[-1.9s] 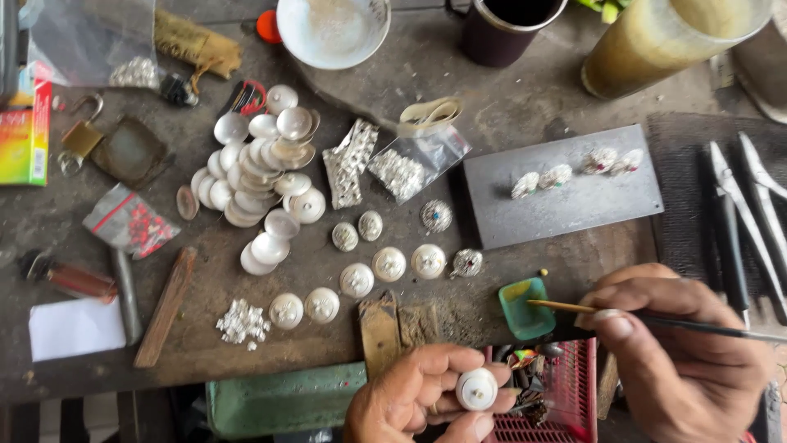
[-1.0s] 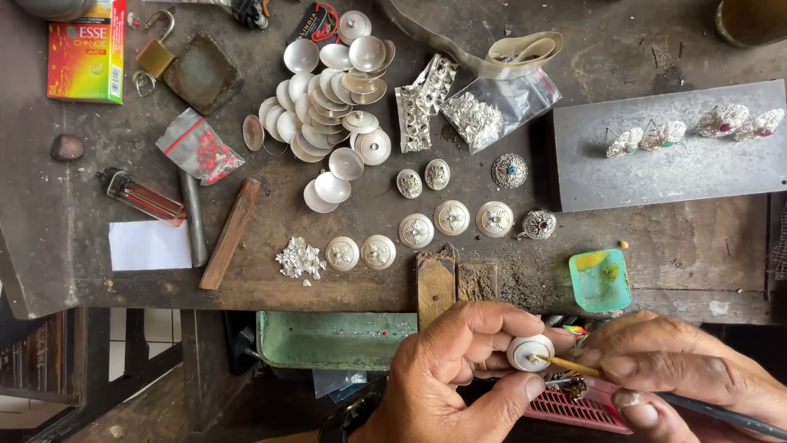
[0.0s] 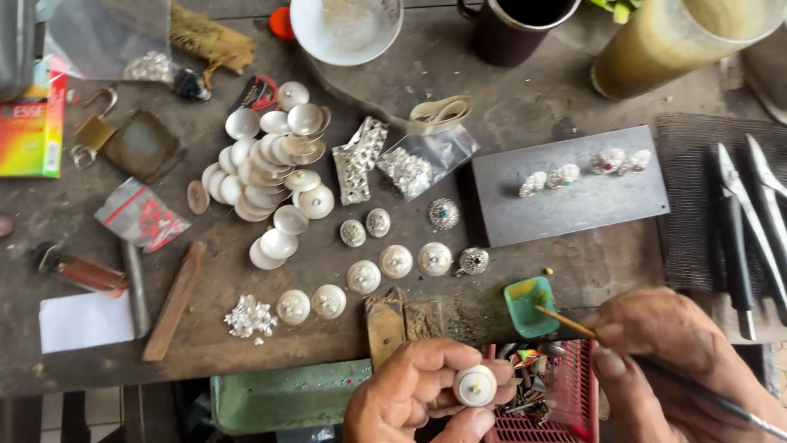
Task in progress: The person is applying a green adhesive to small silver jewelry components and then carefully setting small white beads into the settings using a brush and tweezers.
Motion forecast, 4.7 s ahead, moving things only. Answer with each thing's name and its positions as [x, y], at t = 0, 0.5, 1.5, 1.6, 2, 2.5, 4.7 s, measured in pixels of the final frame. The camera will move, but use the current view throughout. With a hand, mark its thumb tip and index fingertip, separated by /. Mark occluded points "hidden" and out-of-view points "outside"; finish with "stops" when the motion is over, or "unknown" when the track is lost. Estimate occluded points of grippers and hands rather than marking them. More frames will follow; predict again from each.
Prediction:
round silver domed jewelry piece: [475, 386] [473, 384] [468, 387] [467, 386] [469, 387] [467, 387] [446, 411]
thin paintbrush: [658, 368] [630, 342] [538, 411] [538, 410] [523, 412] [515, 418] [615, 263]
left hand: [491, 410]/[478, 364] [493, 409]/[477, 362] [484, 420]/[470, 366] [483, 418]/[470, 366] [486, 419]/[472, 365] [484, 419]/[470, 368] outside/[454, 392]
right hand: [601, 348]/[600, 335] [563, 306]/[570, 308] [567, 420]/[541, 399] [564, 423]/[540, 398] outside/[528, 418] outside/[527, 411] [635, 289]/[638, 276]

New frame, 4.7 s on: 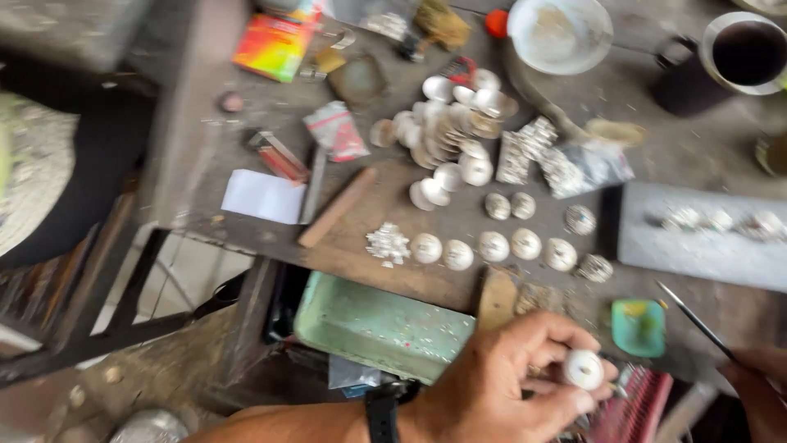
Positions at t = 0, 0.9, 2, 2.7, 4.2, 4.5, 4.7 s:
round silver domed jewelry piece: [583, 369] [618, 373] [624, 382] [623, 383] [606, 387] [596, 380] [594, 377]
left hand: [594, 399]/[593, 357] [627, 401]/[620, 357] [633, 412]/[627, 367] [634, 415]/[624, 367] [620, 423]/[613, 376] [607, 414]/[601, 370] [599, 412]/[604, 364]
right hand: [727, 367]/[734, 355] outside outside/[683, 421] outside/[662, 428] [671, 442]/[682, 435] unknown

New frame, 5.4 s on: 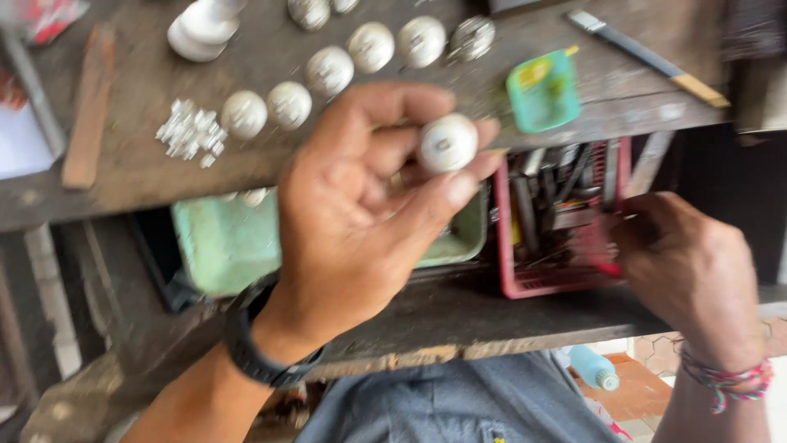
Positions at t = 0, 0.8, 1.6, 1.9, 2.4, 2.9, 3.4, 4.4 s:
round silver domed jewelry piece: [448, 143] [464, 140] [511, 141] [513, 149] [486, 178] [453, 170] [432, 184] [425, 206]
dark wooden drawer: [467, 281] [488, 270] [492, 266] [501, 272] [511, 299] [496, 271] stops
left hand: [473, 182]/[447, 114] [488, 175]/[460, 114] [533, 182]/[511, 113] [534, 188]/[509, 128] [515, 211]/[485, 146] [479, 217]/[450, 149] [457, 213]/[428, 159] [440, 241]/[421, 177]
right hand: [615, 226]/[624, 221] [567, 301]/[580, 277] [503, 354]/[511, 337] [496, 378]/[522, 369] [515, 392]/[528, 388] [505, 349]/[492, 338] [544, 195]/[557, 173] [630, 206]/[637, 159]

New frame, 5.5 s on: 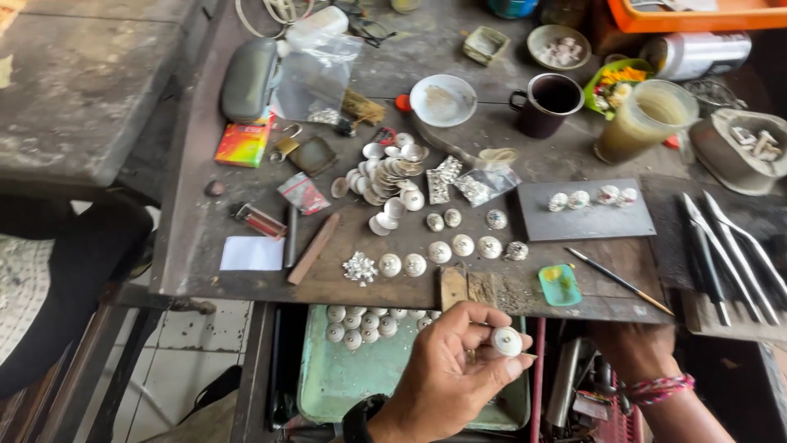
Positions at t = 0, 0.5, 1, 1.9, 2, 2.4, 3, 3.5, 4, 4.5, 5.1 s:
round silver domed jewelry piece: [507, 341] [509, 337] [507, 335] [482, 305] [449, 286] [312, 264] [266, 265] [203, 266] [224, 264] [240, 276] [297, 275]
metal tweezers: hidden hidden hidden [734, 386] [673, 371] [519, 345] [432, 239] [379, 273] [336, 300] [409, 302] [501, 305]
pinch of small silver pieces: [359, 267] [359, 267] [359, 267] [359, 267] [359, 267] [359, 267] [359, 267] [359, 267] hidden hidden [498, 289]
left hand: [522, 364]/[509, 330] [522, 359]/[511, 326] [520, 355]/[506, 323] [498, 325]/[479, 294] [465, 307]/[447, 277] [325, 278]/[310, 255] [277, 277]/[264, 258] [218, 275]/[204, 256] [237, 274]/[223, 254] [260, 289]/[230, 262] [313, 290]/[288, 262]
right hand: [591, 305]/[600, 267] [600, 313]/[621, 270] [618, 317]/[628, 286] [712, 395]/[750, 367] [659, 378]/[649, 364] [508, 354]/[511, 323] [423, 252]/[412, 265] [356, 279]/[323, 271] [353, 272]/[338, 269] [355, 263]/[357, 263] [514, 286]/[498, 262]

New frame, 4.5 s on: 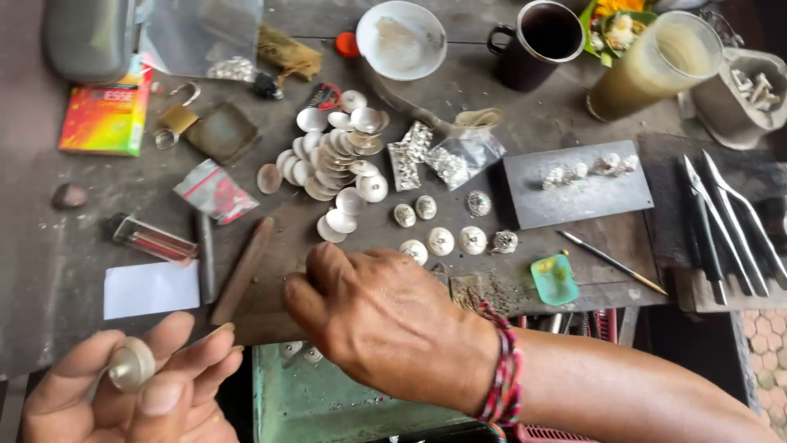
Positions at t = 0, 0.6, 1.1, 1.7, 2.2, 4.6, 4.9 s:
round silver domed jewelry piece: [130, 364] [228, 351] [478, 340] [516, 358] [503, 348] [455, 326] [476, 340]
metal tweezers: [395, 336] [511, 323] [545, 323] [665, 348] [599, 336] [592, 380] [585, 351]
left hand: [171, 378]/[109, 341] [258, 371]/[208, 330] [505, 366]/[463, 316] [534, 374]/[512, 339] [519, 368]/[501, 328] [478, 341]/[447, 310] [493, 353]/[469, 320]
right hand: [316, 305]/[319, 303] [523, 295]/[504, 268] [551, 298]/[540, 282] [666, 333]/[629, 317] [574, 332]/[570, 311] [556, 404]/[535, 389] [534, 335]/[546, 318]

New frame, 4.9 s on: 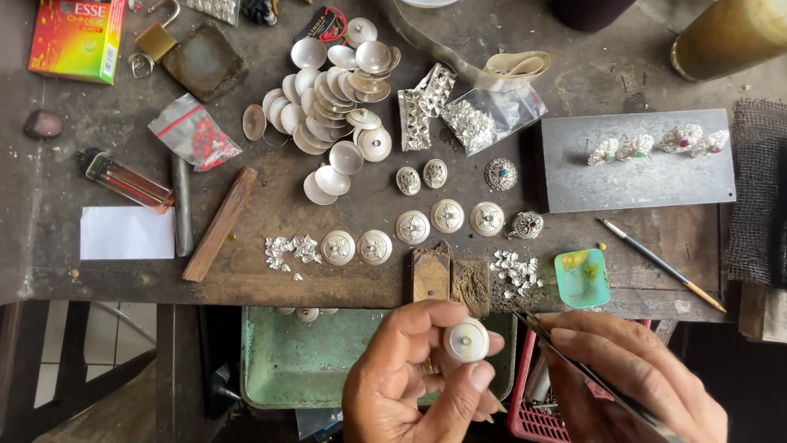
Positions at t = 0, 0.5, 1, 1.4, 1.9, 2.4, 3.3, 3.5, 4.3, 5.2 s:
round silver domed jewelry piece: [466, 341] [472, 344] [472, 341] [481, 344] [490, 353] stops
metal tweezers: [600, 380] [580, 368] [578, 362] [634, 368] [613, 355] [604, 347] [607, 365] [610, 371] [613, 366] [592, 336]
left hand: [483, 361]/[463, 315] [483, 366]/[471, 316] [486, 365]/[473, 318] [491, 371]/[482, 314] [503, 378]/[488, 331] stops
right hand: [539, 346]/[558, 330] [528, 338]/[542, 328] [535, 330]/[544, 326] [618, 359]/[646, 359] [577, 370]/[589, 353] [562, 365]/[579, 345] [560, 373]/[574, 366] [569, 377]/[585, 367] [565, 377]/[590, 356] [560, 360]/[565, 335]

